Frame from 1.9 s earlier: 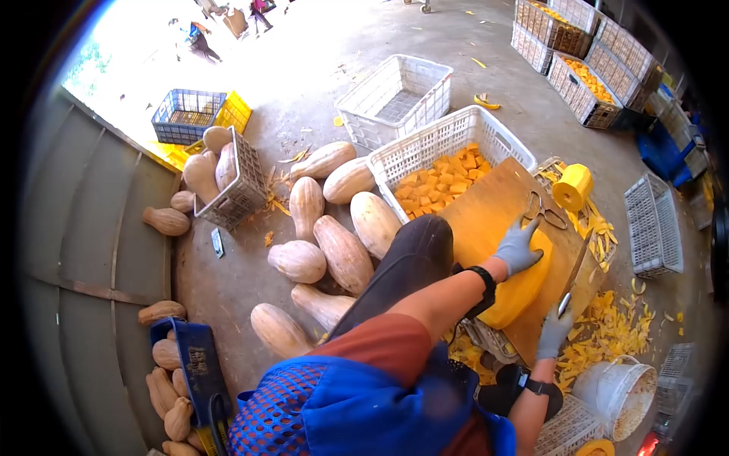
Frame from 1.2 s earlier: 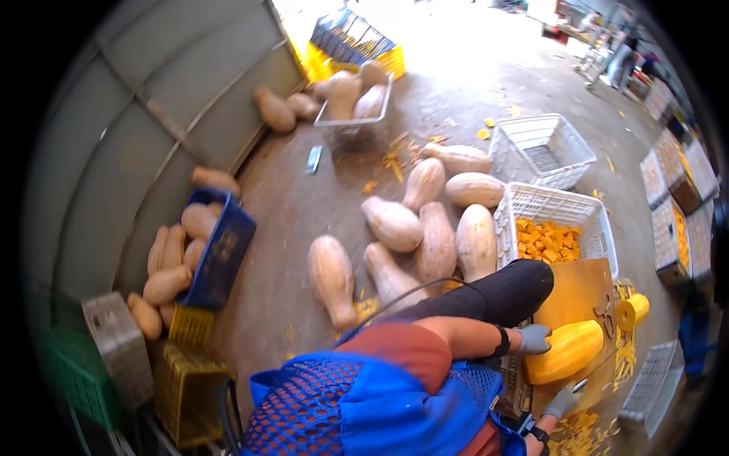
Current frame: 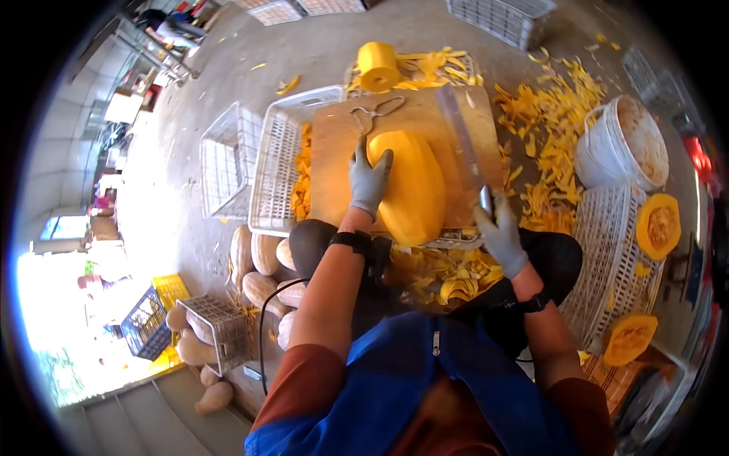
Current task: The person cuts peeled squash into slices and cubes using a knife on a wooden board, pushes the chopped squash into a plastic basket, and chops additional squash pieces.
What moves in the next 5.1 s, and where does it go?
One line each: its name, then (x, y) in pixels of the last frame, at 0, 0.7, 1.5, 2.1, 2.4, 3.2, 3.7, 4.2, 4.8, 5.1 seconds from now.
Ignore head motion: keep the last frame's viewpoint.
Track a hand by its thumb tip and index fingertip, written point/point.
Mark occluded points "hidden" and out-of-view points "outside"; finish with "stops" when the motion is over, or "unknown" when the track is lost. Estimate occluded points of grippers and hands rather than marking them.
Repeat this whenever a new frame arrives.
steel cleaver knife: (465, 148) (445, 143) (445, 166) (457, 173) (473, 162) (449, 202) (441, 188) (414, 144) (407, 139) (422, 184)
metal peeler: (376, 113) (376, 113) (376, 113) (376, 112) (414, 90) hidden hidden hidden hidden hidden
left hand: (390, 153)/(361, 136) (402, 154)/(377, 136) (410, 155)/(377, 136) (367, 126)/(353, 114) (403, 102)/(400, 96) (408, 156)/(380, 140) (405, 141)/(383, 124) (390, 142)/(376, 128) stops
right hand: (477, 208)/(481, 194) (466, 185)/(470, 183) (463, 192)/(470, 195) (463, 222)/(466, 213) (475, 213)/(476, 208) (454, 264)/(464, 252) (447, 233)/(456, 224) (422, 185)/(434, 182) (410, 167)/(418, 169) (423, 236)/(438, 228)

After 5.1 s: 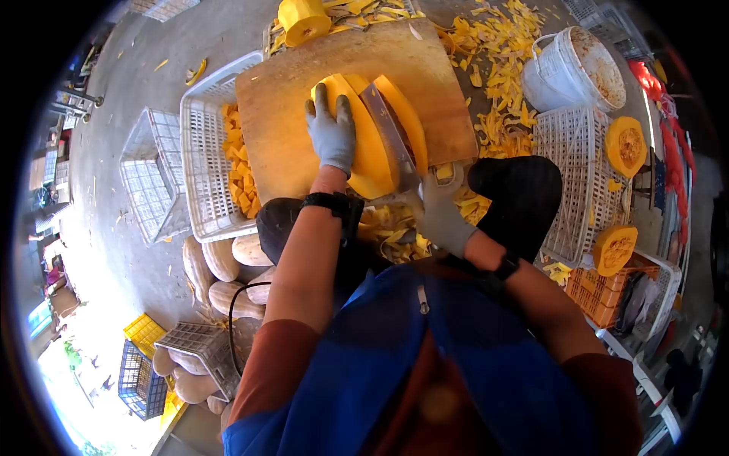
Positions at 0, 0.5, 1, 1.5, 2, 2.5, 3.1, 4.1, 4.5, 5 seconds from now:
steel cleaver knife: (391, 137) (395, 179) (394, 163) (393, 146) (329, 91) (314, 77) (302, 83) (289, 100) (286, 105) (298, 103)
large peeled squash half: (362, 139) (358, 138) (361, 140) (351, 139) (326, 128) (328, 127) (326, 128) (332, 130) (331, 131) (323, 137)
left hand: (344, 98)/(320, 86) (341, 98)/(315, 89) (370, 123)/(313, 118) (353, 110)/(304, 104) (310, 104)/(280, 103) (302, 102)/(278, 110) (305, 103)/(277, 109) (295, 114)/(285, 113) (298, 115)/(279, 117) (301, 118)/(277, 118)
right hand: (406, 195)/(419, 182) (397, 200)/(406, 189) (413, 201)/(418, 190) (415, 197)/(421, 183) (362, 133)/(371, 125) (339, 101)/(349, 99) (323, 111)/(332, 107) (319, 122)/(332, 112) (310, 118)/(323, 115) (326, 135)/(337, 127)

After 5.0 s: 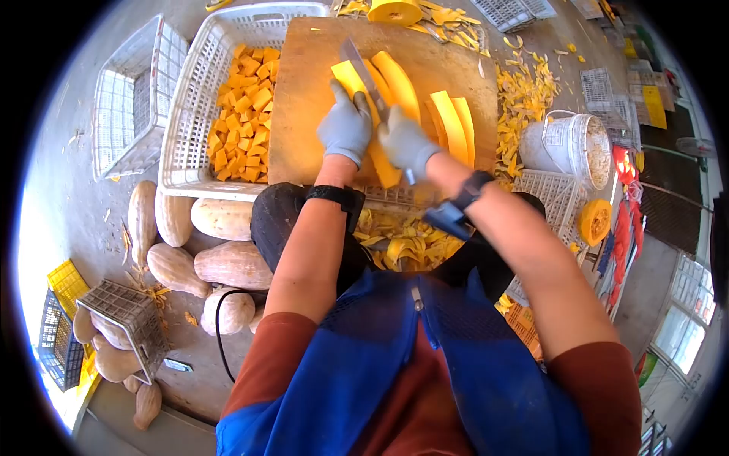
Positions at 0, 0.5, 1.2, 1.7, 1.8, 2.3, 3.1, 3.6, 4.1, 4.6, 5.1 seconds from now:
steel cleaver knife: (367, 80) (399, 120) (461, 141) (431, 102) (425, 92) (413, 97) (368, 81) (320, 116) (307, 123) (401, 112) (380, 71)
large peeled squash half: (371, 125) (378, 130) (378, 103) (361, 91) (356, 94) (346, 97) (323, 109) (304, 128) (291, 143) (320, 115) (265, 79)
long squash slice: (399, 89) (399, 89) (412, 106) (419, 99) stops
left hand: (365, 96)/(332, 83) (366, 93)/(342, 74) (402, 139)/(361, 101) (339, 117)/(365, 78) (342, 97)/(351, 59) (339, 104)/(332, 73) (313, 138)/(299, 103) (302, 153)/(290, 118) (290, 164)/(265, 141) (334, 150)/(311, 122) (321, 111)/(307, 83)
right hand: (382, 126)/(391, 122) (414, 158)/(416, 154) (453, 191)/(462, 176) (433, 147)/(439, 137) (423, 131)/(428, 125) (420, 143)/(426, 128) (384, 135)/(394, 129) (346, 156)/(356, 149) (340, 169)/(351, 162) (389, 153)/(399, 142) (387, 126)/(391, 116)

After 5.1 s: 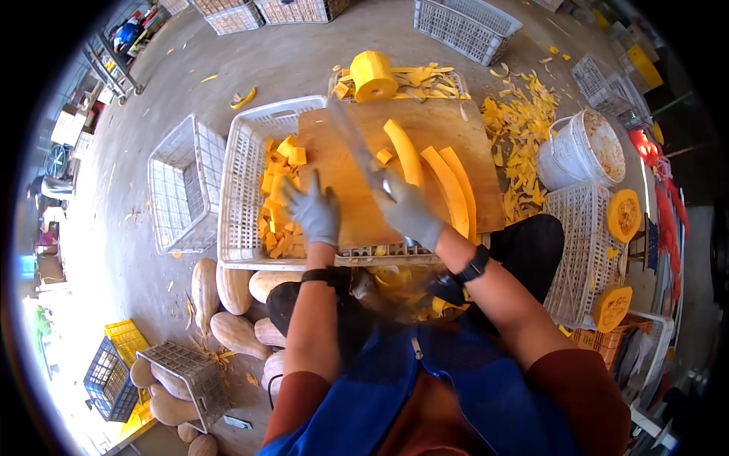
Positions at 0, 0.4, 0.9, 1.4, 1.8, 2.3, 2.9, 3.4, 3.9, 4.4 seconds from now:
steel cleaver knife: (359, 148) (439, 146) (395, 161) (392, 170) (363, 180) (337, 216) (344, 190) (371, 202) (370, 197) (382, 183)
long squash slice: (406, 154) (390, 156) (361, 185) (357, 192) (356, 192) (349, 205) (344, 207) (371, 191) (354, 201) hidden
left hand: (333, 190)/(317, 169) (383, 197)/(371, 166) (328, 210)/(329, 188) (329, 216)/(329, 196) (328, 221)/(323, 207) (322, 227)/(316, 218) (330, 230)/(317, 211) (313, 190)/(294, 176) (344, 204)/(334, 200) (332, 203)/(321, 187)
right hand: (376, 190)/(379, 181) (451, 198)/(457, 191) (411, 191)/(417, 188) (415, 220)/(420, 210) (398, 223)/(405, 215) (363, 244)/(373, 236) (371, 236)/(380, 231) (395, 247)/(401, 237) (395, 238)/(401, 229) (401, 227)/(408, 219)

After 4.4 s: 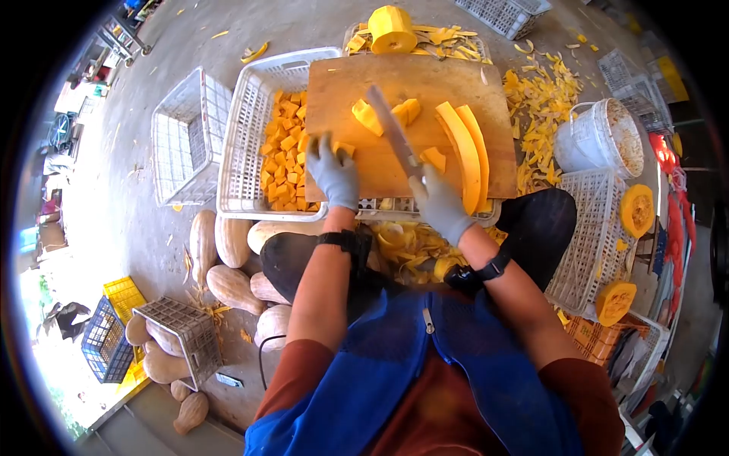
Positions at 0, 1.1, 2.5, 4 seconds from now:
steel cleaver knife: (394, 132) (440, 123) (508, 184) (436, 76)
pair of long squash slices: (468, 155) (468, 155) (468, 155) (403, 111)
left hand: (338, 150)/(328, 133) (439, 177)/(439, 154) (360, 113)/(345, 98) (391, 141)/(379, 103)
right hand: (411, 180)/(418, 173) (447, 169)/(455, 156) (509, 226)/(513, 219) (460, 117)/(463, 117)

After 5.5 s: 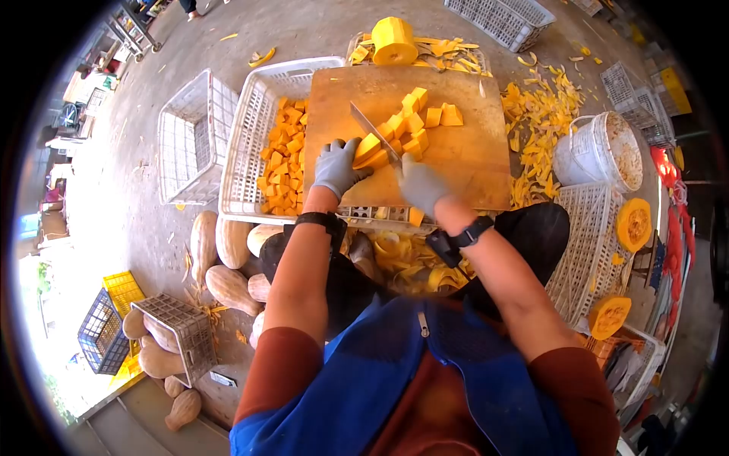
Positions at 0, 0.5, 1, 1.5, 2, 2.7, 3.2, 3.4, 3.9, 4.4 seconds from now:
steel cleaver knife: (376, 133) (359, 141) (408, 110) (389, 111) (452, 100) (472, 122) (467, 121) stops
pair of long squash slices: (374, 149) (359, 157) (376, 144) (354, 128) hidden hidden hidden hidden hidden hidden
left hand: (368, 170)/(357, 140) (337, 173)/(332, 155) (371, 180)/(352, 156) (395, 162)/(388, 136) (417, 209)/(430, 178) (334, 89)/(331, 76) (363, 58)/(353, 36) (363, 59)/(361, 50) (371, 52)/(369, 50) (323, 60)/(319, 57)
right hand: (395, 166)/(404, 165) (386, 175)/(395, 174) (418, 174)/(428, 158) (402, 144)/(407, 131) (456, 141)/(464, 123) (473, 172)/(476, 145) (468, 170)/(476, 141) (472, 171)/(477, 141) (472, 166)/(477, 139) (471, 165)/(478, 140)

